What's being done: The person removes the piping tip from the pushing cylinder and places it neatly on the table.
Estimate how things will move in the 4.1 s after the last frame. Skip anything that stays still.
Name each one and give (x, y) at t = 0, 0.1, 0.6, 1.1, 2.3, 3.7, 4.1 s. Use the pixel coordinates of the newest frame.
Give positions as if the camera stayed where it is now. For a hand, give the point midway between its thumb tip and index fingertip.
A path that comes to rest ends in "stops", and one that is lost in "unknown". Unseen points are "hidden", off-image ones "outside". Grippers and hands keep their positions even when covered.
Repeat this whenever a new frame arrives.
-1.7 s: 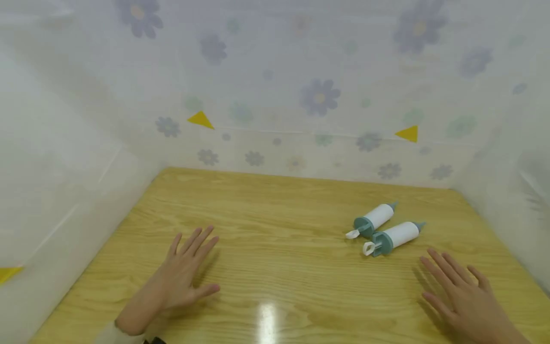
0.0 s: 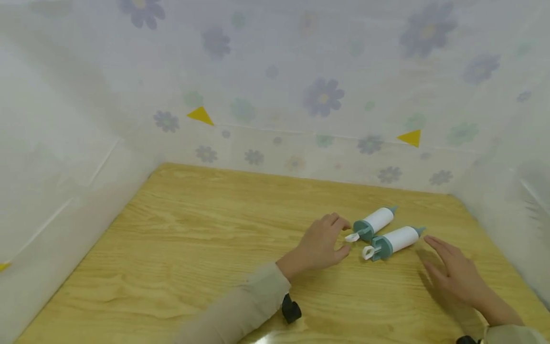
white and teal piping cylinder: (394, 242) (394, 242) (394, 242) (397, 240) (399, 244) (358, 269) (346, 270)
thin teal piping tip: (422, 229) (422, 229) (422, 229) hidden hidden (396, 268) (388, 274)
teal screw ring: (418, 232) (418, 232) (418, 232) (418, 231) (420, 238) (388, 267) (377, 274)
left hand: (353, 238) (362, 239) (382, 248) (383, 246) (386, 252) (344, 272) (330, 269)
right hand: (426, 249) (427, 247) (423, 241) (423, 239) (416, 238) (382, 269) (374, 274)

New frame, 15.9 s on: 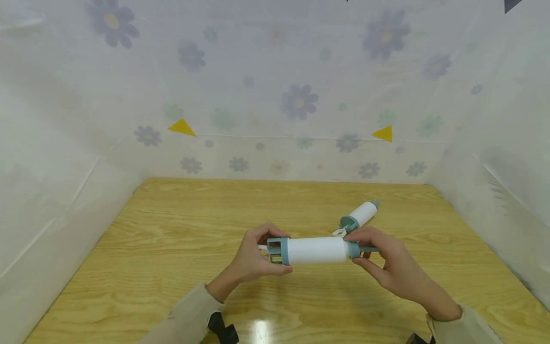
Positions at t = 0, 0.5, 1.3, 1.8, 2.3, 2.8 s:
white and teal piping cylinder: (308, 250) (309, 251) (307, 254) (308, 272) (302, 278) (300, 283)
teal screw ring: (354, 249) (356, 249) (360, 242) (363, 239) (361, 237) (359, 236)
left hand: (293, 254) (293, 254) (290, 259) (291, 274) (286, 281) (285, 285)
right hand: (352, 250) (355, 250) (363, 243) (367, 241) (366, 238) (363, 237)

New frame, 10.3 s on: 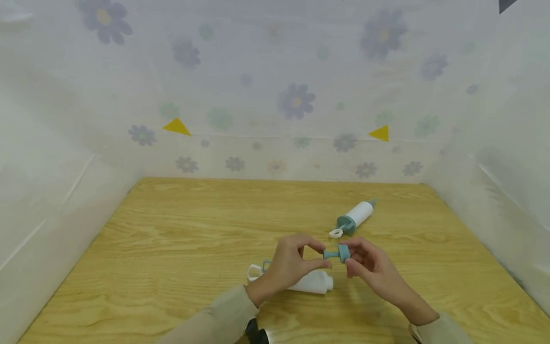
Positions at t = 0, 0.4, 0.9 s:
thin teal piping tip: (331, 255) (344, 261) (355, 265)
teal screw ring: (344, 253) (356, 256) (372, 263)
left hand: (332, 257) (345, 263) (352, 266)
right hand: (346, 252) (360, 257) (376, 263)

